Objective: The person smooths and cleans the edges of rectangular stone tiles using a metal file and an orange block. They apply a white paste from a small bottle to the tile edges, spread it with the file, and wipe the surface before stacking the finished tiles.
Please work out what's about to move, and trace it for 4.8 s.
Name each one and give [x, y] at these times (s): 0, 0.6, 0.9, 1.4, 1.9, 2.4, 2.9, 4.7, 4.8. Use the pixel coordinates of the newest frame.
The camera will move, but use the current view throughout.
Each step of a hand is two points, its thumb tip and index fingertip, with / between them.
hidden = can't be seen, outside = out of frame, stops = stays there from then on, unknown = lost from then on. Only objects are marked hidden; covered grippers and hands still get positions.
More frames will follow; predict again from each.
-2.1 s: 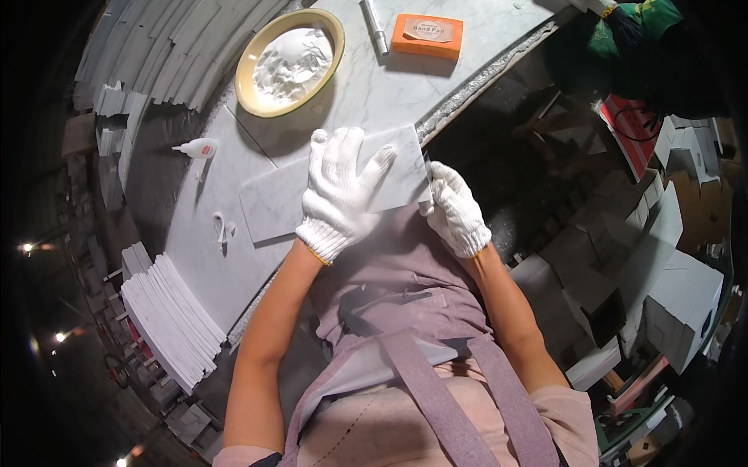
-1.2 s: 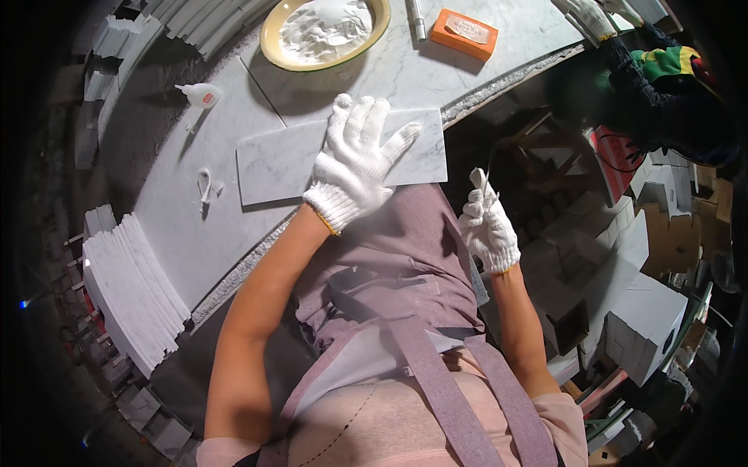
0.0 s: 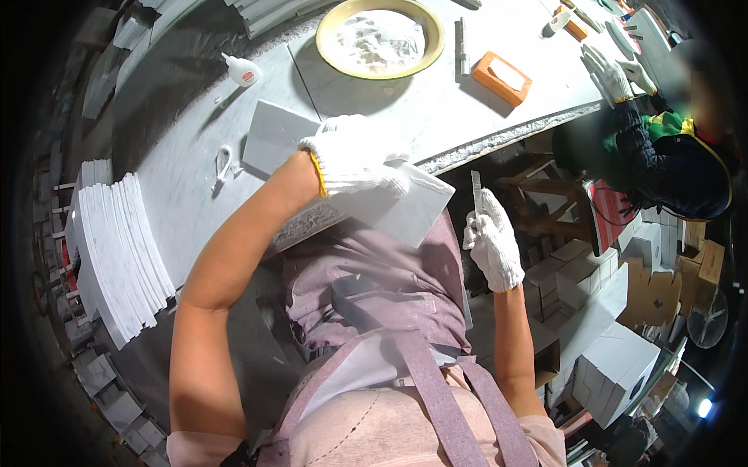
white marble tile: [345, 170] [342, 179] [340, 182] [339, 179] [339, 179] [340, 180] [339, 182] [306, 189] [305, 188]
flat metal file: [477, 194] [425, 176] [392, 185] [389, 195] [416, 214] [453, 229] hidden [401, 219] [394, 216]
left hand: [398, 180]/[405, 151] [366, 151]/[368, 127] [358, 154]/[359, 136] [358, 152]/[360, 136] [359, 148]/[358, 136] [360, 144]/[359, 134] [361, 149]/[357, 132] [320, 198]/[328, 172] [320, 196]/[327, 171]
right hand: [478, 219]/[475, 196] [453, 186]/[443, 165] [432, 186]/[405, 173] [436, 193]/[401, 184] [459, 211]/[423, 202] [492, 236]/[464, 222] [416, 245]/[409, 242] [446, 203]/[420, 193] [441, 199]/[416, 189]

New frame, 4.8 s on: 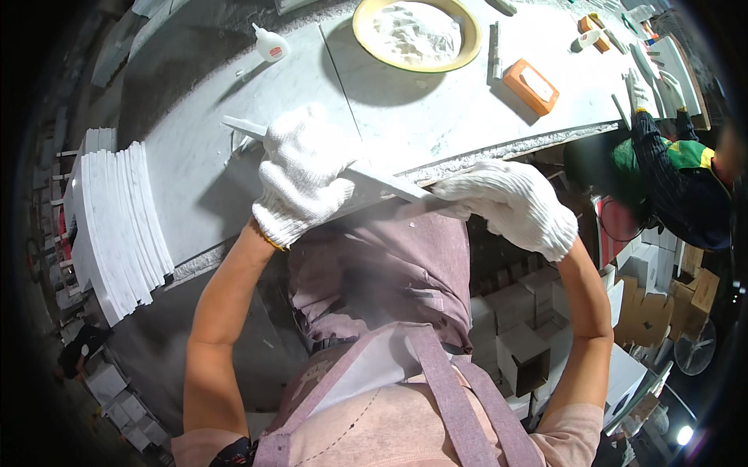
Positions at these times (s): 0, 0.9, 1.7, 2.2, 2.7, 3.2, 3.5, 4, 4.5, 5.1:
white marble tile: [327, 173] [325, 175] [342, 178] [349, 201] [355, 199] [356, 200] [357, 202] [353, 204] [355, 187] [355, 186]
flat metal file: [418, 210] [419, 212] [477, 185] [440, 188] [445, 175] [447, 186] [448, 191] [446, 218] [485, 230] [521, 215]
left hand: [341, 182]/[352, 157] [343, 182]/[354, 158] [328, 194]/[342, 165] [315, 231]/[347, 191] [325, 229]/[354, 191] [327, 231]/[357, 192] [329, 232]/[355, 194] [329, 235]/[355, 197] [352, 207]/[364, 179] [357, 204]/[375, 172]
right hand: [467, 199]/[443, 186] [472, 203]/[446, 191] [481, 217]/[479, 192] [454, 211]/[442, 191] [459, 205]/[444, 185] [457, 217]/[444, 197] [459, 222]/[444, 202] [453, 237]/[438, 213] [478, 254]/[468, 230] [498, 220]/[494, 208]

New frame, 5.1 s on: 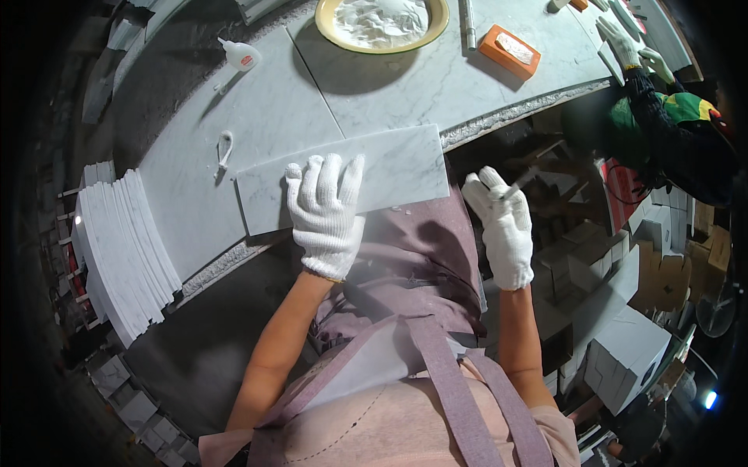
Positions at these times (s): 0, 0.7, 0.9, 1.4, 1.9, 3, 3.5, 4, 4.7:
white marble tile: [342, 179] [342, 179] [342, 179] [342, 179] [341, 176] [383, 141] [381, 150] stops
flat metal file: [519, 184] [497, 190] [483, 195] [484, 144] [480, 85] [424, 33] stops
orange hand pad block: [510, 53] [510, 53] [510, 53] [510, 53] [510, 53] [556, 92] [495, 176] [492, 201] [495, 186]
left hand: [347, 197]/[359, 161] [344, 201]/[361, 161] [340, 201]/[362, 159] [343, 204]/[361, 163] [349, 196]/[365, 158] [427, 190]/[441, 134] [435, 201]/[458, 143] stops
right hand: [495, 193]/[488, 181] [480, 208]/[467, 199] [470, 212]/[456, 198] [458, 227]/[454, 210] [502, 118]/[498, 96] [561, 107]/[547, 93] [497, 190]/[499, 169] [482, 199]/[503, 176] [482, 200]/[504, 175]

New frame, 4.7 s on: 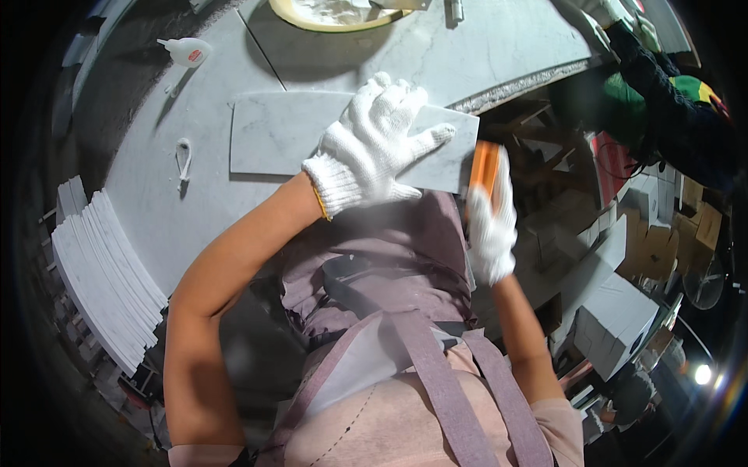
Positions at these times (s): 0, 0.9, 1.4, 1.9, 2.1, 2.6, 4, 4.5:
orange hand pad block: [485, 174] [458, 231] [496, 29] [503, 32] stops
left hand: [418, 192]/[445, 134] [409, 190]/[445, 135] [411, 190]/[443, 133] [408, 187]/[440, 136] [404, 187]/[442, 134] [409, 186]/[443, 133] [362, 188]/[392, 118] [361, 191]/[395, 123]
right hand: [471, 190]/[494, 159] [454, 240]/[480, 204] [486, 48]/[519, 14] [448, 269]/[446, 243] [469, 210]/[480, 177] [467, 199]/[449, 183] [448, 206]/[457, 187] [460, 193]/[459, 181]

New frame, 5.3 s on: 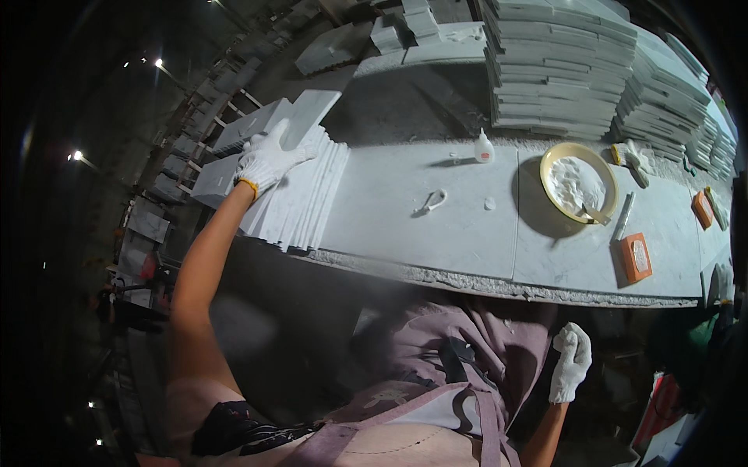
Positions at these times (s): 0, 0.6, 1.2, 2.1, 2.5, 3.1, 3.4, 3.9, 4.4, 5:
white marble tile: [286, 134] [260, 153] [279, 154] hidden hidden hidden hidden hidden hidden hidden
left hand: [314, 158]/[282, 124] [298, 163]/[270, 142] [456, 294]/[470, 268] [485, 292]/[502, 271] [501, 296]/[535, 271] [505, 285]/[538, 264] [506, 287]/[540, 267] [509, 291]/[543, 271] [504, 305]/[530, 281] [499, 253]/[487, 224]
right hand: [572, 335]/[570, 327] [578, 309]/[576, 304] [594, 249]/[598, 243] [591, 251]/[596, 244] [583, 249]/[588, 251] [585, 247]/[585, 247] [584, 248]/[585, 249] [579, 247]/[583, 249] [578, 281]/[585, 266] [637, 422]/[638, 414]

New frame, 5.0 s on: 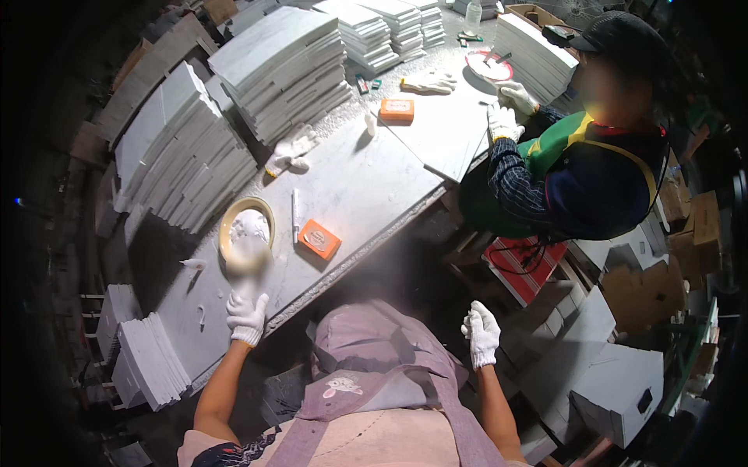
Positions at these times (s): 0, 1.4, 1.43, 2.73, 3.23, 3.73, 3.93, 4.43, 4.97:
flat metal file: hidden hidden hidden hidden [420, 303] [398, 306] [398, 295] [384, 280] [374, 268]
left hand: [262, 300]/[243, 290] [250, 267]/[242, 260] [252, 266]/[242, 258] [415, 311]/[400, 304] [433, 326]/[418, 316] [421, 359]/[411, 354] [416, 342]/[408, 338] [384, 297]/[381, 295] [366, 287]/[365, 285]
right hand: [473, 312]/[472, 304] [486, 252]/[477, 246] [482, 255]/[473, 251] [420, 308]/[415, 311] [429, 317]/[427, 324] [407, 310]/[409, 313] [408, 301]/[408, 303] [393, 275]/[392, 268] [380, 270]/[378, 265]

